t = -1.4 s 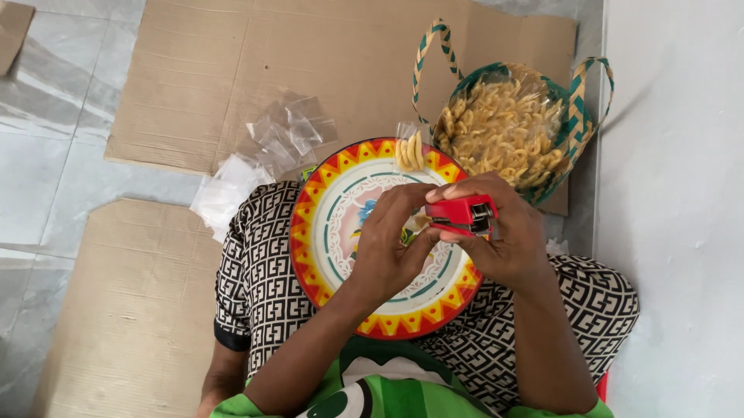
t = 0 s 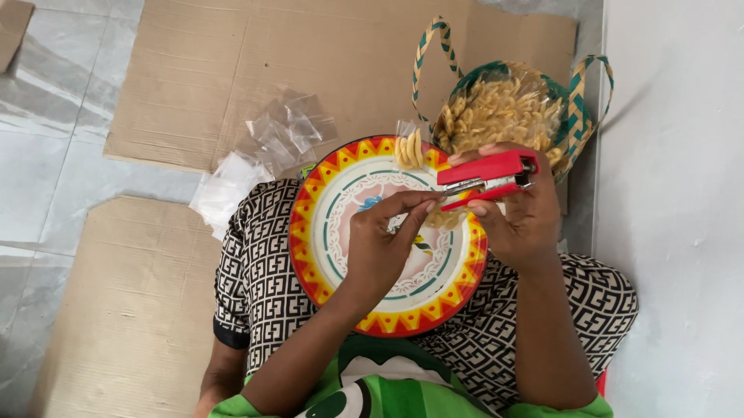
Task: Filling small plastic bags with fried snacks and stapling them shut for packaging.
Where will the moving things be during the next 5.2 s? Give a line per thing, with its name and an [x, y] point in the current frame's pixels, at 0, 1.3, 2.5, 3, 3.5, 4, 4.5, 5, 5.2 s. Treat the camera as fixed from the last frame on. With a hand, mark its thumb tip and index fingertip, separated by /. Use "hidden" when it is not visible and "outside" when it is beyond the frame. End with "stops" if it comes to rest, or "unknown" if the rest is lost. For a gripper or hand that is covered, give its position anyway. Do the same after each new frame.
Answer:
red stapler: [487, 179] [482, 179] [463, 189] [546, 153] [498, 175] [709, 164] [633, 136] [615, 142] [606, 146]
small clear bag of fried snacks: [445, 216] [440, 214] [425, 214] [439, 205] [443, 192] [659, 133] [594, 134] [587, 138] [563, 151]
left hand: [431, 205]/[439, 198] [425, 207]/[436, 198] [446, 219]/[435, 185] [449, 217]/[442, 198] [443, 212]/[439, 188] [228, 163]/[225, 151] [239, 184]/[234, 172] stops
right hand: [470, 199]/[486, 153] [467, 202]/[485, 157] [445, 205]/[461, 167] [552, 156]/[545, 126] [465, 189]/[468, 176] [700, 139]/[703, 141] [620, 134]/[628, 134] [605, 145]/[612, 146] [592, 152]/[606, 151]

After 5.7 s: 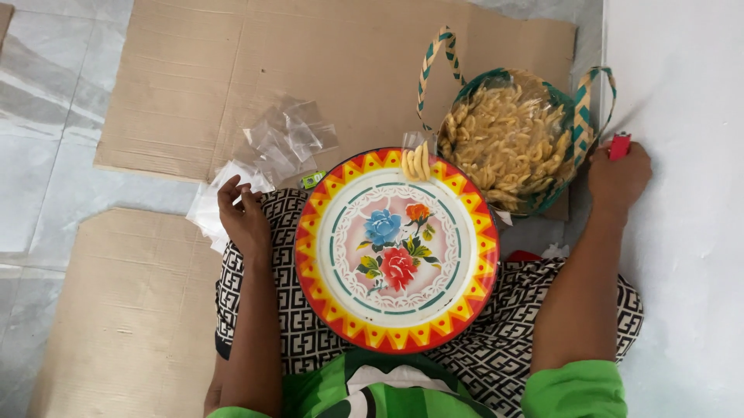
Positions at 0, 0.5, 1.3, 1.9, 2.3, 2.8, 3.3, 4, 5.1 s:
red stapler: [620, 146] [567, 133] [460, 164] [473, 217] [493, 211] [501, 198] [505, 195] [520, 191] [560, 185]
small clear bag of fried snacks: [416, 160] [416, 160] [418, 168] [423, 203] [426, 206] [441, 209] [442, 216] [459, 217] [489, 214]
left hand: [248, 192]/[240, 178] [251, 187]/[245, 176] [252, 182]/[247, 165] [434, 223]/[436, 196] [441, 221]/[442, 190] [442, 206]/[449, 190] [423, 199]/[420, 189] [460, 224]/[463, 199] [469, 243]/[471, 224]
right hand: [604, 153]/[606, 149] [539, 131]/[548, 118] [441, 174]/[440, 155] [455, 217]/[441, 189] [464, 217]/[453, 175] [466, 201]/[469, 196] [470, 187]/[468, 190] [485, 183]/[486, 185] [526, 221]/[590, 138]

